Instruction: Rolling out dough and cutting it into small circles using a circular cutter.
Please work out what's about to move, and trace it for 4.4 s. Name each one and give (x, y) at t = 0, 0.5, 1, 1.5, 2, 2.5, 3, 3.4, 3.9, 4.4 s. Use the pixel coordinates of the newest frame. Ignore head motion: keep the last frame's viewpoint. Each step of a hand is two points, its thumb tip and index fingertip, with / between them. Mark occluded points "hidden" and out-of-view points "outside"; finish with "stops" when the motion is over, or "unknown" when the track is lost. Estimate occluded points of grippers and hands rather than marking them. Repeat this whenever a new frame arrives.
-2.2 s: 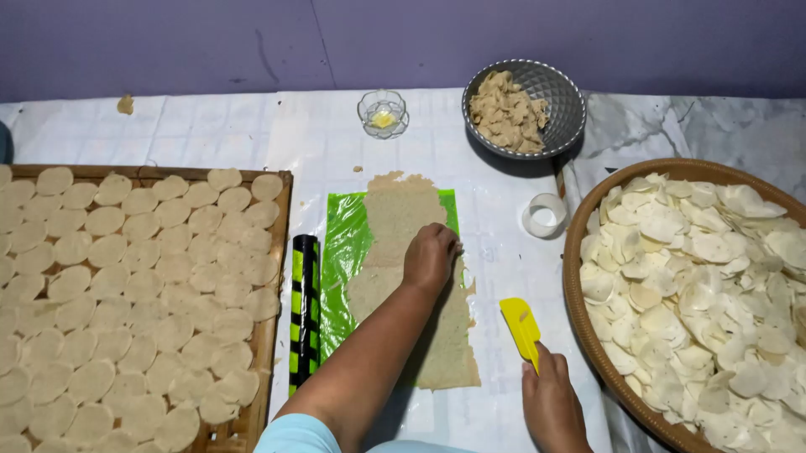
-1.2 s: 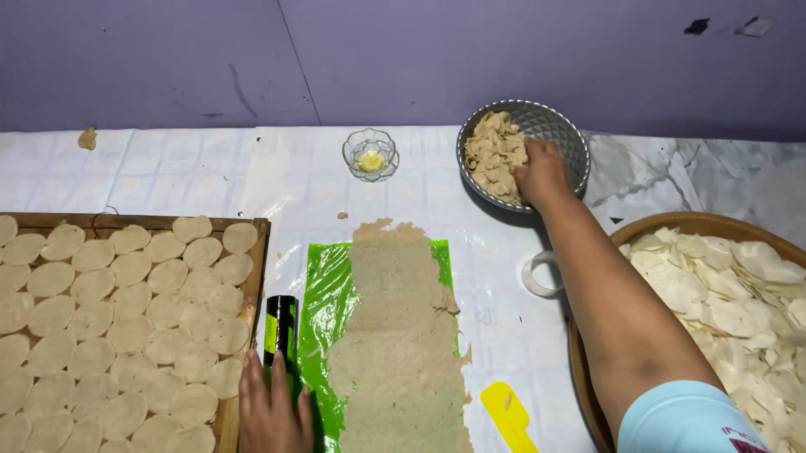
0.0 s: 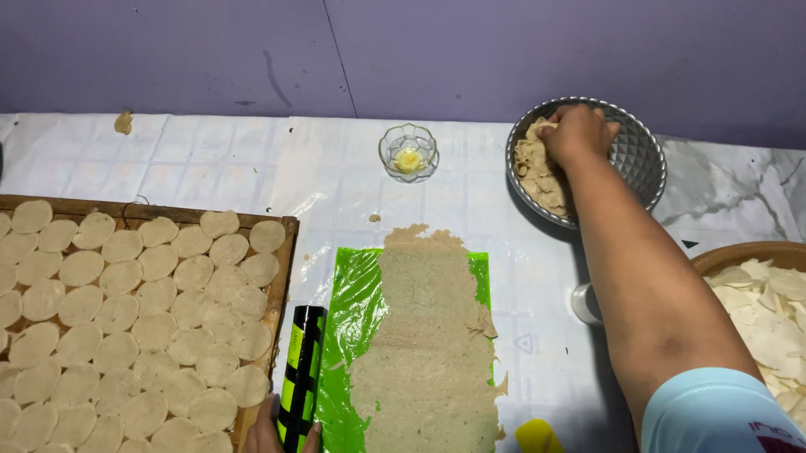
green and black striped rolling pin: (298, 393) (294, 399) (290, 409) (349, 408) (421, 385) (413, 369) (419, 372) (410, 389) (480, 321) (479, 345)
clump of dough scraps: (545, 130) (590, 118) (484, 323) (482, 312) (498, 313) (509, 317) (501, 320) (488, 324) (490, 319) (492, 315)
left hand: (316, 428)/(270, 401) (313, 430)/(268, 399) (316, 441)/(268, 402) (370, 438)/(328, 389) (479, 368)/(501, 320) (481, 343)/(490, 306) (471, 351)/(479, 298) (412, 425)/(389, 393) (466, 341)/(469, 304) (469, 335)/(450, 290)
right hand: (541, 128)/(555, 125) (623, 98)/(625, 106) (491, 296)/(492, 296) (481, 337)/(509, 290) (508, 330)/(505, 309) (514, 315)/(511, 302) (546, 260)/(542, 240) (504, 338)/(503, 323) (517, 289)/(527, 297) (518, 325)/(532, 294)

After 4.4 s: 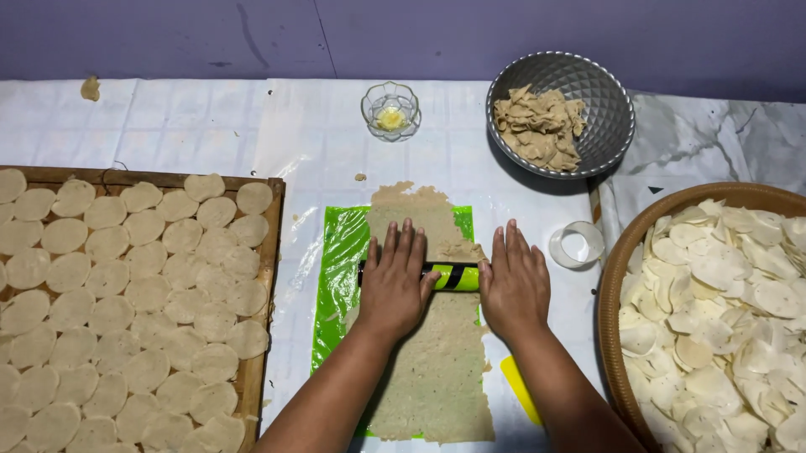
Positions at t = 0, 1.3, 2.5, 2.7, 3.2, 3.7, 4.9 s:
green and black striped rolling pin: (448, 277) (455, 231) (450, 234) (449, 247) (446, 210) (443, 231) (443, 307)
left hand: (440, 270)/(422, 232) (429, 199)/(418, 176) (420, 210)/(408, 186) (417, 239)/(408, 209) (407, 172)/(398, 136) (410, 208)/(399, 176) (443, 263)/(448, 229)
right hand: (485, 258)/(498, 232) (482, 199)/(501, 189) (477, 210)/(497, 192) (466, 262)/(493, 232) (465, 179)/(482, 166) (458, 232)/(490, 201) (452, 343)/(473, 305)

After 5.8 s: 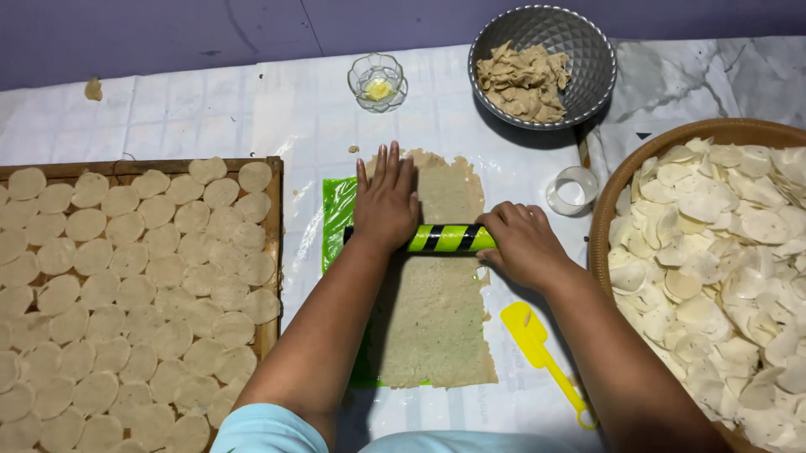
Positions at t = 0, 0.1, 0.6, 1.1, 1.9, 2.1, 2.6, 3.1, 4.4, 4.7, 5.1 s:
green and black striped rolling pin: (432, 238) (430, 244) (431, 279) (436, 281) (430, 263) (428, 238) (428, 230) (424, 192) (414, 158) (419, 193) (446, 318)
left hand: (414, 192)/(409, 160) (410, 199)/(403, 169) (416, 263)/(406, 227) (422, 266)/(409, 233) (404, 244)/(393, 217) (397, 197)/(386, 173) (381, 231)/(373, 201) (388, 155)/(374, 134) (366, 112)/(354, 103) (379, 151)/(366, 131) (445, 275)/(440, 237)
right hand: (480, 259)/(481, 223) (465, 222)/(472, 205) (465, 269)/(479, 234) (468, 273)/(482, 239) (445, 258)/(462, 225) (442, 204)/(450, 180) (437, 252)/(452, 213) (434, 163)/(449, 142) (438, 149)/(454, 140) (469, 206)/(466, 174) (464, 360)/(481, 311)

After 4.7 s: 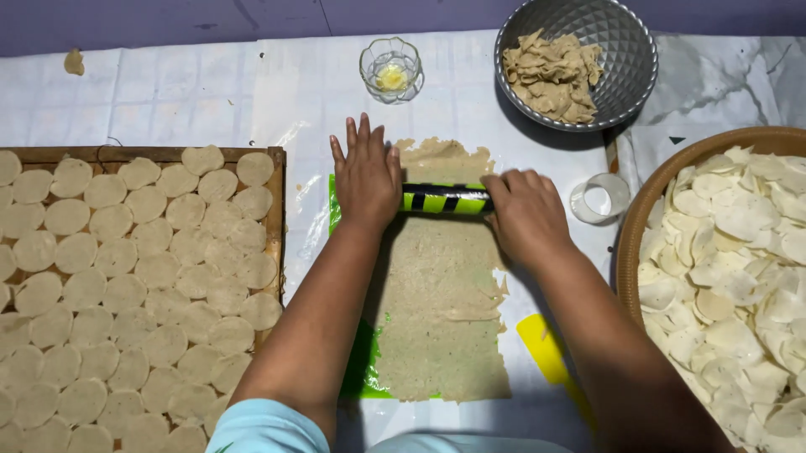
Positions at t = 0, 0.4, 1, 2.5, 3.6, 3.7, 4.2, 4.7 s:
green and black striped rolling pin: (435, 199) (460, 335) (508, 318) (446, 318) (450, 379) (451, 385) (457, 409) (451, 333)
left hand: (392, 151)/(378, 129) (461, 289)/(456, 248) (550, 247)/(537, 209) (423, 318)/(409, 279) (415, 388)/(405, 344) (416, 399)/(406, 356) (414, 433)/(403, 394) (402, 351)/(398, 316)
right hand: (488, 215)/(487, 180) (478, 378)/(498, 328) (520, 374)/(553, 335) (479, 321)/(489, 278) (484, 372)/(496, 327) (485, 385)/(500, 340) (513, 422)/(503, 384) (508, 351)/(495, 318)

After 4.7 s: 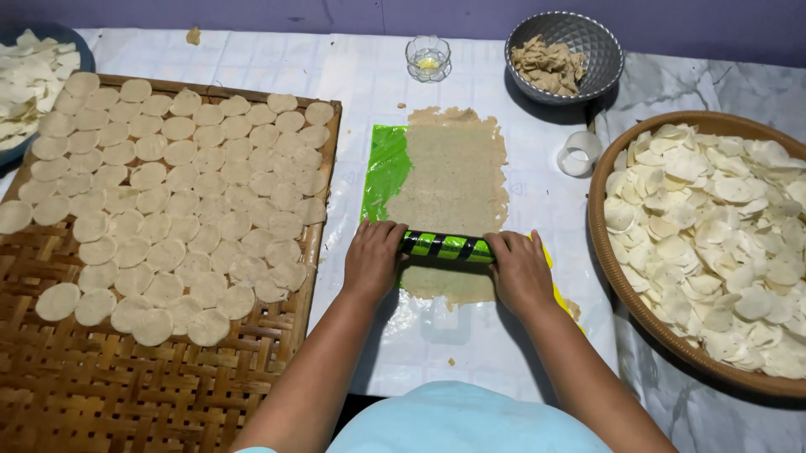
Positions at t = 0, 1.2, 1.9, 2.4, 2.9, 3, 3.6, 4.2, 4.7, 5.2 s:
green and black striped rolling pin: (447, 247) (439, 179) (440, 151) (446, 141) (451, 121) (452, 123) (443, 147) (440, 153) stops
yellow plastic spatula: (553, 283) (553, 283) (553, 283) (553, 283) (553, 283) (553, 283) (542, 288) (461, 128) (449, 128) (479, 132)
left hand: (405, 260)/(405, 227) (397, 170)/(395, 150) (417, 114)/(407, 96) (427, 130)/(420, 113) (445, 100)/(425, 84) (450, 124)/(427, 96) (422, 154)/(428, 134) (424, 161)/(429, 142) stops
right hand: (493, 267)/(485, 237) (464, 177)/(479, 153) (454, 123)/(466, 107) (451, 138)/(475, 120) (471, 82)/(484, 67) (485, 115)/(494, 89) (538, 305)/(552, 276) (454, 129)/(454, 129) (447, 125)/(444, 124) (481, 130)/(477, 125)

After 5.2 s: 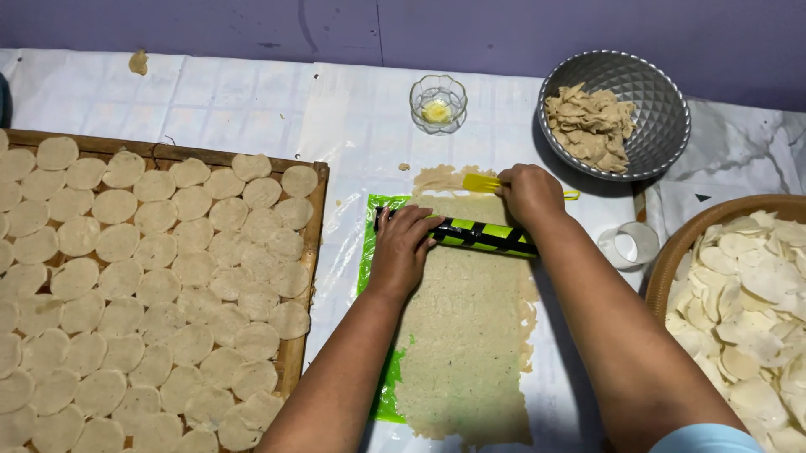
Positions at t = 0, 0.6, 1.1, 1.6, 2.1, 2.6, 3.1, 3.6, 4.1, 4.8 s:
green and black striped rolling pin: (458, 233) (461, 234) (454, 232) (451, 243) (426, 246) (364, 330) (370, 355) (436, 383) (431, 375) (428, 380)
yellow plastic spatula: (501, 186) (523, 192) (555, 213) stops
ragged strip of dough: (448, 177) (448, 177) (452, 171) (424, 179) (459, 405) (393, 418) (401, 439) hidden hidden (403, 352)
left hand: (437, 241)/(444, 219) (436, 244)/(443, 221) (432, 244)/(439, 225) (434, 258)/(435, 225) (401, 272)/(390, 238) (343, 367)/(322, 338) (348, 392)/(328, 360) (398, 372)/(391, 339) (381, 337)/(373, 297) (382, 353)/(371, 312)
right hand: (505, 190)/(501, 183) (524, 198)/(523, 188) (492, 180)/(504, 175) (440, 164)/(439, 158) (473, 364)/(466, 322) (395, 373)/(407, 367) (440, 382)/(437, 368) (460, 399)/(451, 359) (438, 378)/(453, 333) (437, 384)/(459, 338)

